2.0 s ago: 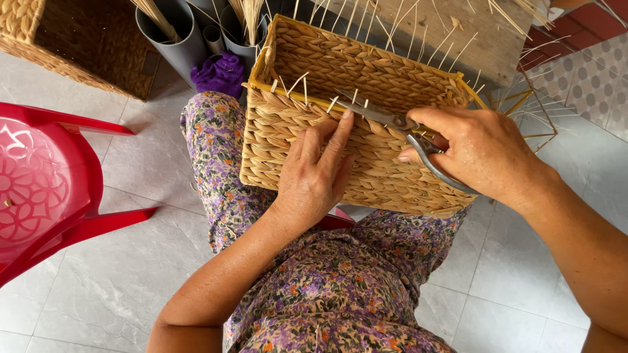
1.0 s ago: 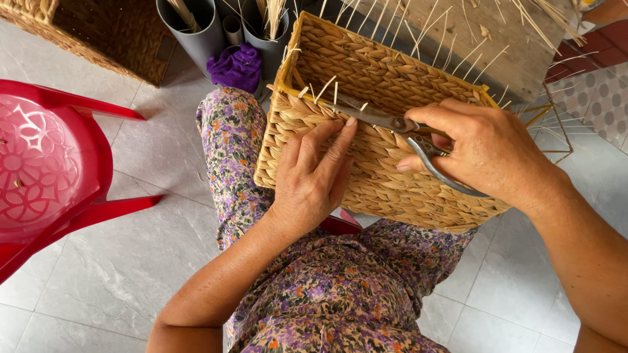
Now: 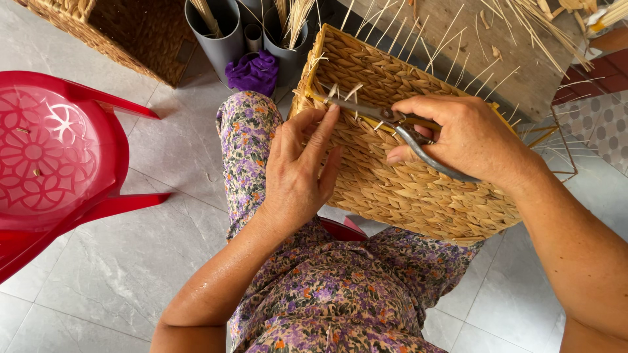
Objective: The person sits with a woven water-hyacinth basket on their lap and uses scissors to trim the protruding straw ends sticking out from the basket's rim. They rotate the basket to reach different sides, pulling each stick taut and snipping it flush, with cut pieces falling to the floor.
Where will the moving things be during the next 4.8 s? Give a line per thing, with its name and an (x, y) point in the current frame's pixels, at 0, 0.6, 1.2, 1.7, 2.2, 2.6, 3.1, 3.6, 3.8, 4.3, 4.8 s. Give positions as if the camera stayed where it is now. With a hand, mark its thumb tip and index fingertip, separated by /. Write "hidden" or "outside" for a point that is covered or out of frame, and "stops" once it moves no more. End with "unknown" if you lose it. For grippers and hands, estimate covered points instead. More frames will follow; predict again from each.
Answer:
woven basket with yellow rim and protruding sticks: (397, 140) (400, 143) (403, 147) (408, 149) (437, 141) (442, 142) (467, 163) (470, 164) (482, 165) (480, 165) (492, 170)
metal scissors: (387, 115) (382, 112) (382, 113) (422, 101) (388, 197) (392, 189) (408, 187) (468, 245) (490, 239) stops
left hand: (336, 150)/(332, 106) (332, 148)/(327, 102) (334, 152)/(332, 110) (329, 143)/(328, 106) (363, 122)/(357, 106) (372, 130)/(352, 109) (398, 141)/(387, 116) (395, 142)/(394, 128) (416, 148)/(414, 126) (489, 183)/(484, 165) (502, 181)/(509, 173)
right hand: (389, 162)/(395, 112) (383, 158)/(391, 106) (384, 160)/(394, 114) (406, 146)/(420, 101) (405, 191)/(397, 171) (414, 184)/(400, 163) (411, 206)/(427, 171) (452, 259)/(484, 229) (464, 252)/(495, 227) (468, 245)/(494, 226) (470, 253)/(504, 226)

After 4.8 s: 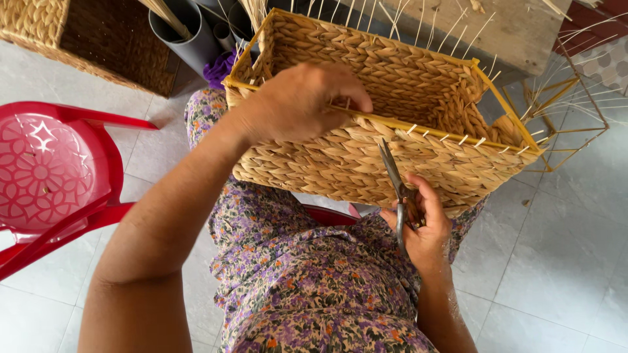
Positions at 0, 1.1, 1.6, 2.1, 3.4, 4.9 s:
metal scissors: (402, 191) (383, 180) (386, 185) (406, 209) (374, 190) (435, 227)
left hand: (357, 120)/(365, 109) (363, 103)/(358, 101) (374, 107)/(361, 102) (286, 151)/(276, 148) (257, 159)/(251, 157) (230, 144)/(219, 135)
right hand: (382, 212)/(411, 178) (414, 198)/(368, 191) (411, 207)/(370, 192) (393, 246)/(411, 199) (391, 218)/(372, 184) (437, 257)/(443, 216)

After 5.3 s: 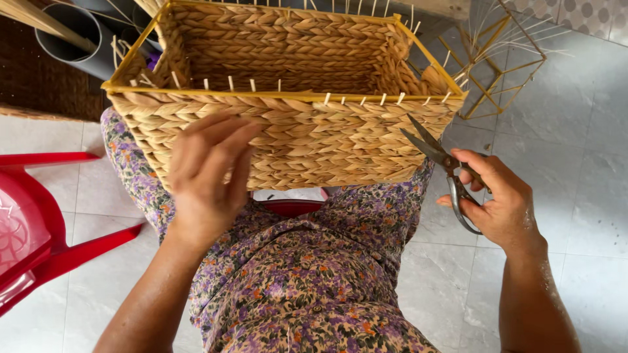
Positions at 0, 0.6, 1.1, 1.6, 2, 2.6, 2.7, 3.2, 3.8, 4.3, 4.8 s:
woven basket with yellow rim and protruding sticks: (285, 96) (291, 100) (288, 97) (291, 101) (289, 104) (291, 99) (288, 99) (293, 100) (293, 105) (297, 108) (296, 110)
metal scissors: (448, 162) (377, 181) (355, 149) (358, 146) (354, 177) (353, 175) (384, 172) (393, 131) (413, 153) (388, 146) (383, 141)
left hand: (245, 138)/(248, 122) (330, 110)/(319, 101) (333, 104)/(304, 105) (333, 108)/(308, 113) (325, 110)/(334, 97) (328, 118)/(332, 96) (324, 118)/(330, 95) (321, 105)/(330, 92) (329, 108)/(334, 91) (318, 126)/(310, 120) (315, 125)/(318, 107)
right hand: (439, 198)/(459, 152) (383, 191)/(391, 150) (372, 177)/(367, 125) (374, 174)/(370, 124) (370, 199)/(362, 157) (363, 180)/(365, 146) (384, 177)/(399, 142) (403, 162)/(415, 112) (413, 175)/(432, 142) (404, 172)/(402, 138) (400, 170)/(394, 132)

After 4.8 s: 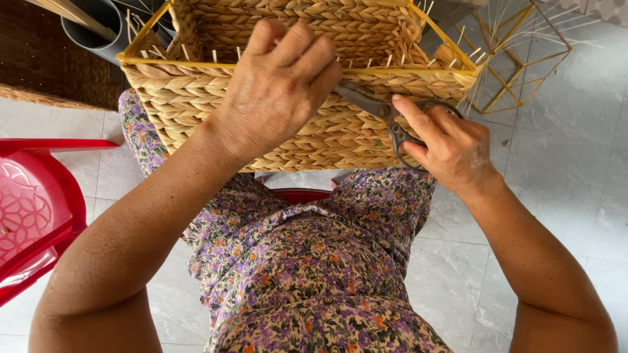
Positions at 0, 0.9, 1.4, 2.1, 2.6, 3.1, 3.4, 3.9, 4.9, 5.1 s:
woven basket with yellow rim and protruding sticks: (299, 76) (306, 81) (297, 81) (292, 69) (292, 68) (291, 71) (287, 73) (286, 71) (284, 63) (293, 61)
metal scissors: (388, 112) (485, 113) (478, 113) (444, 132) (411, 117) (424, 123) (456, 138) (453, 133) (446, 115) (456, 129)
left hand: (317, 88)/(320, 68) (155, 68)/(117, 25) (166, 75)/(119, 32) (371, 88)/(367, 82) (362, 78)/(355, 70) (368, 59)/(362, 56) (397, 132)/(395, 116) (403, 125)/(394, 107) (415, 84)/(404, 82) (393, 105)/(390, 90)
right hand: (406, 144)/(399, 100) (453, 136)/(482, 111) (450, 137)/(473, 112) (431, 162)/(455, 124) (422, 148)/(420, 106) (421, 150)/(430, 111) (444, 165)/(468, 128) (445, 161)/(465, 124) (437, 143)/(456, 107) (443, 155)/(464, 119)

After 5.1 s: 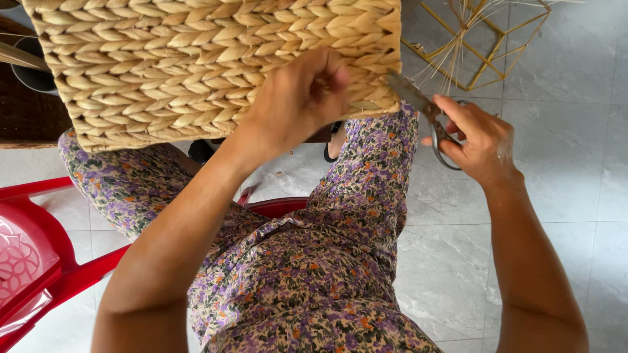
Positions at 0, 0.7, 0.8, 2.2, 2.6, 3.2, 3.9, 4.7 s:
woven basket with yellow rim and protruding sticks: (224, 65) (221, 49) (218, 47) (177, 10) (196, 49) (218, 91) (242, 86) (228, 85)
metal scissors: (431, 110) (411, 94) (406, 94) (431, 34) (430, 95) (420, 140) (416, 144) (415, 141)
left hand: (346, 97)/(340, 81) (332, 73)/(320, 71) (337, 68)/(326, 66) (39, 89)/(29, 57) (94, 148)/(54, 115) (167, 145)/(89, 98) (170, 19)/(165, 11) outside/(44, 11)
right hand: (421, 139)/(437, 98) (421, 124)/(421, 81) (425, 119)/(413, 78) (403, 55)/(437, 21) (398, 113)/(434, 79) (390, 158)/(422, 125) (387, 160)/(419, 126) (389, 160)/(419, 119)

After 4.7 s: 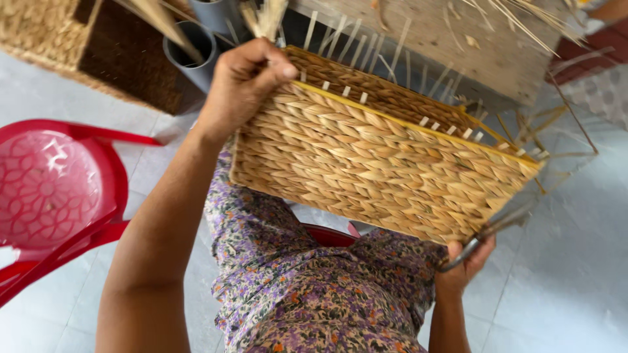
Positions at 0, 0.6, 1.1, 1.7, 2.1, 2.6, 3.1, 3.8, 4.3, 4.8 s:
woven basket with yellow rim and protruding sticks: (378, 152) (352, 148) (367, 179) (442, 190) (393, 180) (369, 206) (362, 207) (352, 220) (345, 204) (343, 203)
metal scissors: (481, 235) (465, 235) (517, 231) (530, 260) (487, 239) (460, 244) (425, 215) (438, 212) (391, 204) (393, 204)
left hand: (296, 63)/(291, 68) (487, 155)/(479, 131) (484, 160)/(455, 162) (394, 93)/(381, 109) (291, 149)/(292, 140) (292, 188)/(286, 180) (355, 193)/(355, 175) (338, 173)/(334, 163) (303, 222)/(301, 211) (309, 225)/(301, 204)
right hand: (454, 242)/(488, 220) (442, 235)/(482, 216) (505, 234)/(520, 216) (480, 254)/(524, 239) (449, 243)/(490, 230) (447, 280)/(469, 234) (417, 265)/(439, 211) (432, 257)/(440, 208) (385, 261)/(403, 194) (396, 250)/(404, 195)

